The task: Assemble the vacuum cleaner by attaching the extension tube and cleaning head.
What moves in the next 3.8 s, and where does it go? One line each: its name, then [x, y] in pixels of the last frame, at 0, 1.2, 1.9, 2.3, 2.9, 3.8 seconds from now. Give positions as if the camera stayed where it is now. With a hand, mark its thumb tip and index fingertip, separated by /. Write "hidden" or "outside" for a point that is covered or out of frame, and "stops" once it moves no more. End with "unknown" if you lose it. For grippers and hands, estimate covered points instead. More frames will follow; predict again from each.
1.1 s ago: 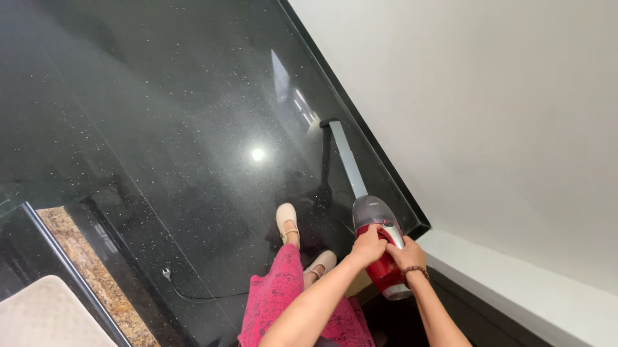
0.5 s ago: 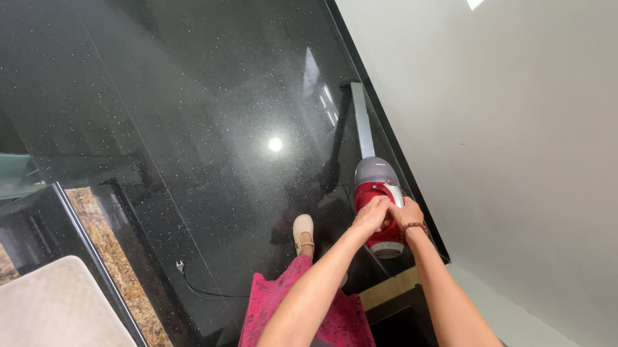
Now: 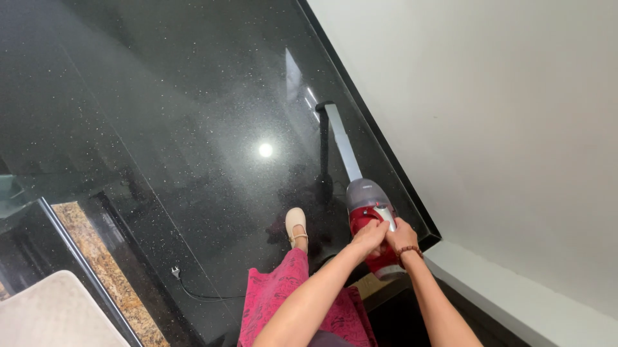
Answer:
red stick vacuum cleaner with gray tube and black head: [366, 197] [370, 251] [318, 170] [314, 170] [304, 167] [298, 161]
black power cord with plug: [214, 297] [214, 297] [214, 297] [363, 202] [341, 237] [378, 228]
left hand: [387, 220]/[383, 228] [396, 286]/[387, 282] [334, 199]/[339, 199] [326, 200]/[331, 204] [320, 201]/[319, 203] [303, 175]/[310, 193]
right hand: [384, 223]/[391, 222] [392, 283]/[393, 279] [323, 209]/[339, 201] [350, 204]/[357, 202] [349, 235]/[350, 225] [377, 233]/[378, 235]

